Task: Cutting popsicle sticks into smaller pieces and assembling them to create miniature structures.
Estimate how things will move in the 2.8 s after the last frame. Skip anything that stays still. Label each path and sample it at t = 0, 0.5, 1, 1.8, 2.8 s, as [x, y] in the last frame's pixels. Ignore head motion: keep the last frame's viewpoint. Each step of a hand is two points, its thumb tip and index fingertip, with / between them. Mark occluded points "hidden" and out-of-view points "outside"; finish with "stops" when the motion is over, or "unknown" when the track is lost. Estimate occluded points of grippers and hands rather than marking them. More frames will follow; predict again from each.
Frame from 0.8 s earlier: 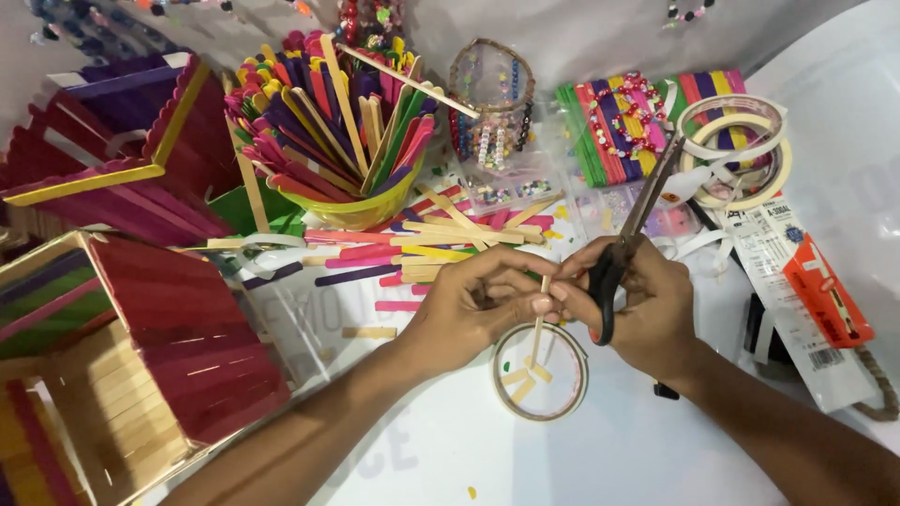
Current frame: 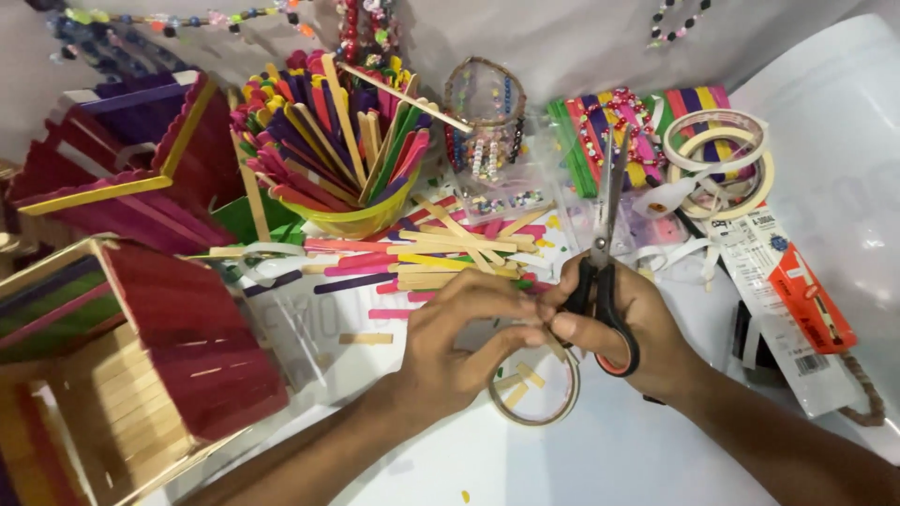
plain wooden popsicle stick: [554, 342] [551, 337] [543, 338] [540, 329] [548, 331]
left hand: [541, 331]/[528, 309] [532, 335]/[540, 336] [547, 345]/[539, 315] [539, 331]/[532, 311] [537, 334]/[535, 328]
right hand: [559, 321]/[563, 293] [562, 337]/[574, 313] stops

